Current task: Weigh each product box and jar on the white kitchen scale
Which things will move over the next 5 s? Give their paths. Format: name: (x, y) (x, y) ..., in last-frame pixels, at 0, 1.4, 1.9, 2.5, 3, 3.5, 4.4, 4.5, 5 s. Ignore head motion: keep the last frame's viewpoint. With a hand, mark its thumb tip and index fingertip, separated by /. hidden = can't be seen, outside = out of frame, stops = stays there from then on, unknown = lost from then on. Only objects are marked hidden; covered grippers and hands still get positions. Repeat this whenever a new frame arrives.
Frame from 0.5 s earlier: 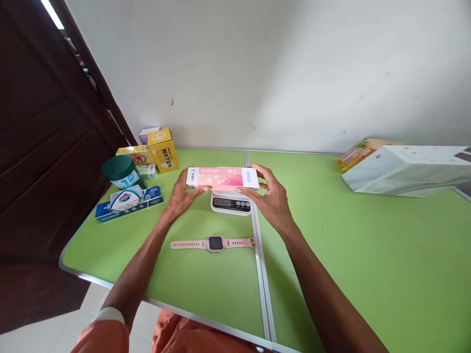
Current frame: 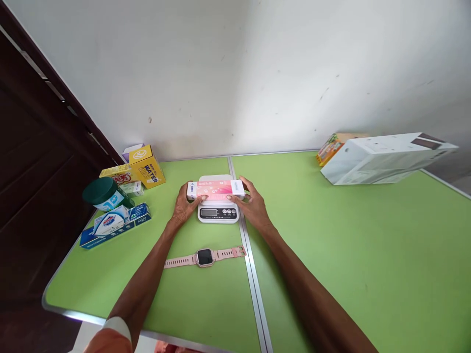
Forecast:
long pink and white box: (216, 189) (215, 192) (215, 192) (216, 192) (221, 189) (340, 226) (403, 223) (411, 218) (395, 186)
left hand: (204, 196)/(194, 184) (194, 191)/(192, 186) (194, 191)/(192, 186) (200, 195)/(193, 186) (206, 194)/(195, 182) (299, 239)/(281, 219) (360, 229)/(339, 216) (363, 225)/(349, 210) (350, 199)/(352, 183)
right hand: (227, 195)/(237, 177) (235, 192)/(235, 184) (235, 192)/(234, 186) (235, 192)/(233, 184) (244, 191)/(241, 182) (390, 233)/(376, 218) (393, 227)/(457, 226) (399, 222)/(462, 221) (381, 194)/(429, 184)

